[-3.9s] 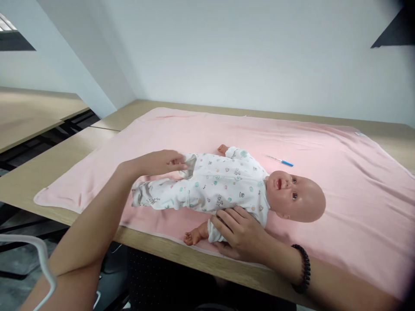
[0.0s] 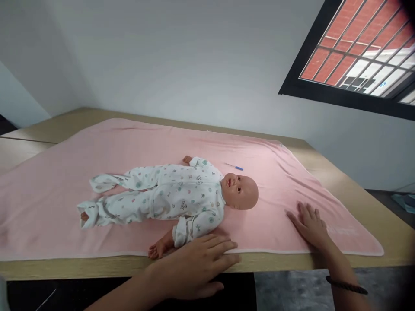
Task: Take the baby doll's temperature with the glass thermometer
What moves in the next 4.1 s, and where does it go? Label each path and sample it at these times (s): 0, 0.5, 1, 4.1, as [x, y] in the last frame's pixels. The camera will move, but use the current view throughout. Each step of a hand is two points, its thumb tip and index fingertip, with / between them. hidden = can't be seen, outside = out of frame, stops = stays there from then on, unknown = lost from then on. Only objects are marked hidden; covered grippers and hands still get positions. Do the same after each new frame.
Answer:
left hand: [224, 288]/[239, 261] [197, 304]/[230, 251] [201, 299]/[230, 254] [79, 239]/[68, 223]
right hand: [290, 211]/[301, 201] [297, 222]/[301, 209] [299, 225]/[301, 212] [255, 240]/[251, 223]

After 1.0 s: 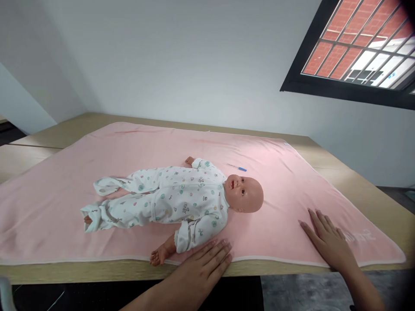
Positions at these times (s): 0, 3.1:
left hand: [206, 308]/[235, 259] [81, 245]/[71, 229]
right hand: [306, 227]/[307, 213] [260, 244]/[256, 226]

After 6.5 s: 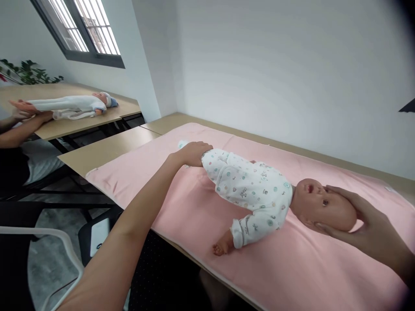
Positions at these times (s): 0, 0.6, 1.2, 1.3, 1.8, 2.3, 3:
baby doll in white patterned onesie: [256, 188] [245, 191] [243, 188] [244, 190] stops
left hand: [209, 164]/[210, 158] [203, 178]/[213, 167] [247, 250]/[251, 217] [235, 245]/[247, 230] [225, 211]/[232, 211] [229, 208]/[231, 211] [224, 210]/[231, 209]
right hand: [324, 225]/[333, 193] [308, 225]/[312, 193] [285, 238]/[273, 215] [268, 238]/[256, 226] [259, 218]/[257, 214] [262, 172]/[266, 171] [266, 169]/[261, 166]

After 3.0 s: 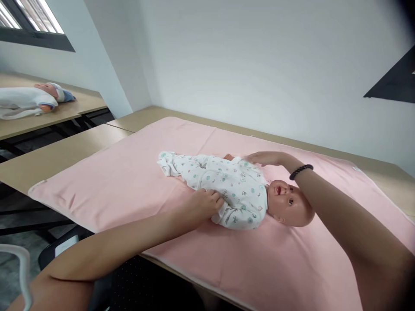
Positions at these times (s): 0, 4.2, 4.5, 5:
glass thermometer with blue end: hidden [267, 140] [287, 120] [285, 118]
left hand: [207, 211]/[214, 208] [155, 58]/[170, 57] [190, 70]/[189, 61] [232, 110]/[231, 102]
right hand: [247, 162]/[243, 160] [291, 134]/[294, 136] [318, 126]/[313, 129] [317, 121]/[315, 123]

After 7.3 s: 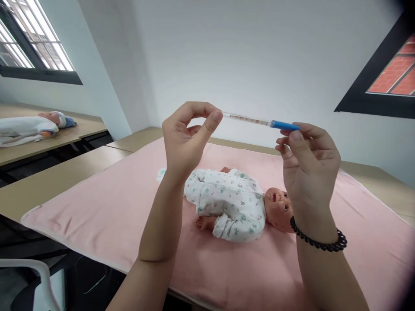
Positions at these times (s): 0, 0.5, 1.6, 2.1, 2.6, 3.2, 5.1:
glass thermometer with blue end: [261, 122] [259, 131] hidden hidden hidden hidden hidden
left hand: [222, 111]/[220, 117] [231, 123]/[221, 132] [257, 195]/[256, 196] [251, 192]/[253, 194] [252, 186]/[253, 189] [248, 192]/[251, 193] [234, 184]/[234, 187]
right hand: [294, 135]/[297, 127] [285, 138]/[288, 134] unknown

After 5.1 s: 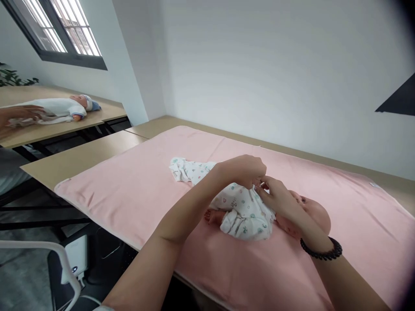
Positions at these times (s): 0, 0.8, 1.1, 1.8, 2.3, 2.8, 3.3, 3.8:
left hand: [247, 180]/[246, 184] [235, 186]/[238, 185] [234, 183]/[237, 183] [231, 177]/[234, 180] [231, 178]/[234, 182] [231, 179]/[234, 183] [238, 189]/[242, 192] [228, 183]/[238, 183]
right hand: [255, 186]/[251, 186] [259, 191]/[252, 186] [245, 187]/[238, 185] [238, 183]/[235, 181] [236, 180]/[237, 176] unknown

